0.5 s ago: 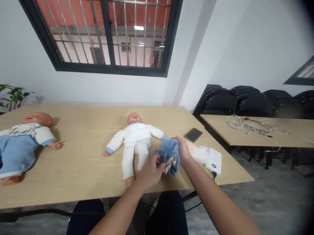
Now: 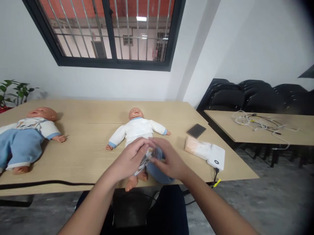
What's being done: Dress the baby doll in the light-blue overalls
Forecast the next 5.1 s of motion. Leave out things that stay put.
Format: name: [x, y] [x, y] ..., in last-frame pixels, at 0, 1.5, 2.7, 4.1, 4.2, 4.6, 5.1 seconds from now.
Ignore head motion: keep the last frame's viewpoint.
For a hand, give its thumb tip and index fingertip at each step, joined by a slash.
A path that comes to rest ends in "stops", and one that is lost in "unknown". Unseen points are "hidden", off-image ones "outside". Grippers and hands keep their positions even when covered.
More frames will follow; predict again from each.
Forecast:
light-blue doll overalls: [156, 164] [142, 169] [142, 165] [151, 180] stops
left hand: [148, 143]/[153, 146] [131, 137]/[134, 140] unknown
right hand: [153, 156]/[151, 144] [147, 137]/[147, 138] [152, 139]/[152, 135] [156, 156]/[158, 159] [157, 156]/[160, 159] [152, 158]/[154, 156] [154, 164]/[151, 162]

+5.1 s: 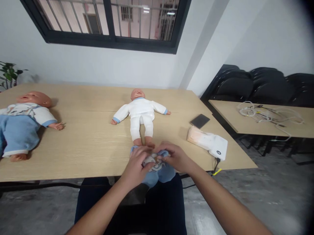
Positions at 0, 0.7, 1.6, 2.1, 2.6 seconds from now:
light-blue doll overalls: [156, 171] [151, 175] [151, 177] [158, 170] [155, 166]
left hand: [154, 162]/[154, 157] [139, 171]/[141, 170] [149, 154]/[151, 148] [151, 179]/[149, 163] [143, 152]/[142, 152]
right hand: [158, 155]/[156, 153] [165, 146]/[164, 146] [153, 153]/[152, 151] [156, 137]/[158, 142] [145, 129]/[147, 128]

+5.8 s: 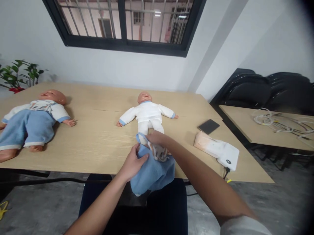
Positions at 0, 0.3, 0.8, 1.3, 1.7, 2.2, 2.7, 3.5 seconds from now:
light-blue doll overalls: [153, 168] [153, 167] [152, 167] [152, 159] [147, 150] [147, 145] [147, 142] [150, 152]
left hand: [148, 153]/[143, 143] [147, 141]/[143, 139] [148, 137]/[149, 139] [144, 136]/[144, 139] [137, 126]/[137, 125] [139, 121]/[137, 119] [162, 166]/[160, 162] [162, 147]/[166, 141]

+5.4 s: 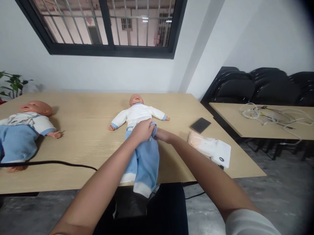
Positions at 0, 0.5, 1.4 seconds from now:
light-blue doll overalls: [145, 157] [146, 153] [141, 139]
left hand: [154, 125]/[154, 127] [150, 122]/[147, 116] [129, 125]/[129, 125]
right hand: [148, 131]/[149, 135] [152, 139]/[151, 141] [151, 128]/[151, 127]

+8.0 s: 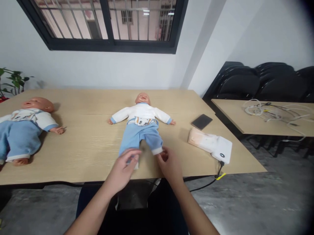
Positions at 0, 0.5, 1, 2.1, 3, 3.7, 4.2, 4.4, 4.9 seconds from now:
light-blue doll overalls: [142, 133] [142, 133] [142, 134] [142, 133] [142, 134] [146, 133] [143, 126] [144, 128] [146, 128]
right hand: [158, 153]/[161, 147] [135, 168]/[134, 169] [134, 162]/[138, 157] [143, 154]/[143, 159] [150, 145]/[149, 150] [158, 111]/[157, 113] [152, 104]/[153, 105] [153, 106]/[153, 108] [153, 109]/[153, 111]

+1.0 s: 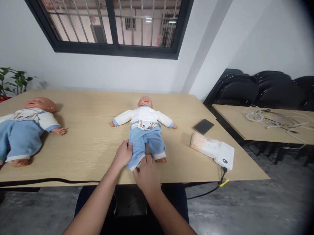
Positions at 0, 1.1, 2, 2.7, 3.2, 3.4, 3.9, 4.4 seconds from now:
light-blue doll overalls: [145, 137] [146, 137] [146, 137] [149, 136] [146, 129] [146, 131] [148, 132] [149, 132]
left hand: [132, 142]/[133, 142] [135, 147]/[139, 149] [127, 139]/[126, 137] [135, 120]/[135, 119] [132, 113]/[134, 112] [133, 116]/[136, 113] [134, 115]/[136, 115] unknown
right hand: [136, 166]/[140, 161] [146, 157]/[146, 163] [154, 149]/[152, 154] [161, 115]/[159, 117] [155, 108]/[156, 109] [155, 110]/[156, 111] [155, 112]/[156, 114] [159, 119]/[157, 120]

